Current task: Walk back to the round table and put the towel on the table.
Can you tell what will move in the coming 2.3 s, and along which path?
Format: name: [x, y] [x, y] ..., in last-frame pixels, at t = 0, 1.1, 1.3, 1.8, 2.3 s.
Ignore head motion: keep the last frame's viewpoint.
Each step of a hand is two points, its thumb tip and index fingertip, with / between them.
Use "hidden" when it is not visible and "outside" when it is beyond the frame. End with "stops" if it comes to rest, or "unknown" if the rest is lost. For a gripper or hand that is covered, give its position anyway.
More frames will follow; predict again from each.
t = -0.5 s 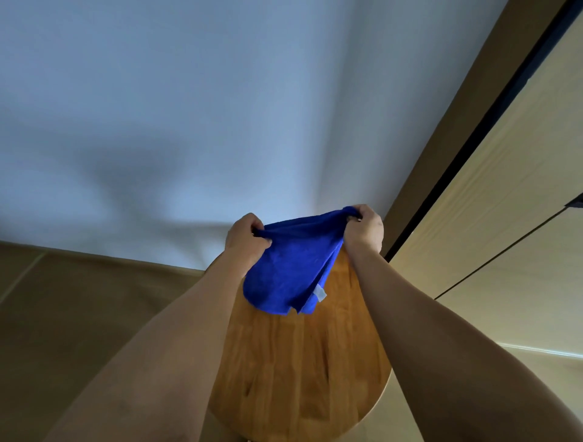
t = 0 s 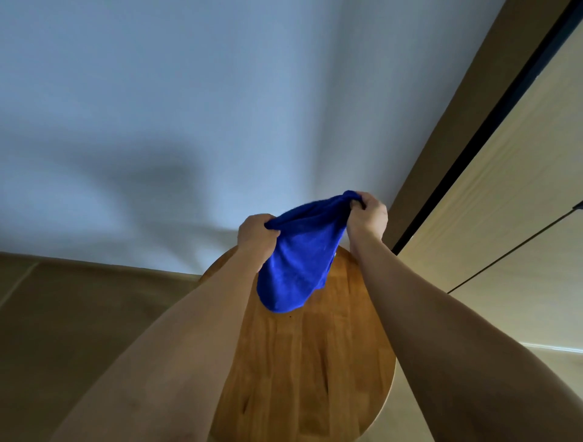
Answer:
blue towel: [301, 251] [302, 339] [302, 325] [298, 327] [293, 317]
left hand: [272, 231]/[280, 226] [277, 341]/[276, 338] [277, 305]/[275, 303] [277, 311]/[268, 310] [287, 318]/[279, 297]
right hand: [360, 204]/[350, 193] [347, 323]/[341, 324] [341, 296]/[339, 297] [312, 319]/[328, 316] [305, 325]/[307, 300]

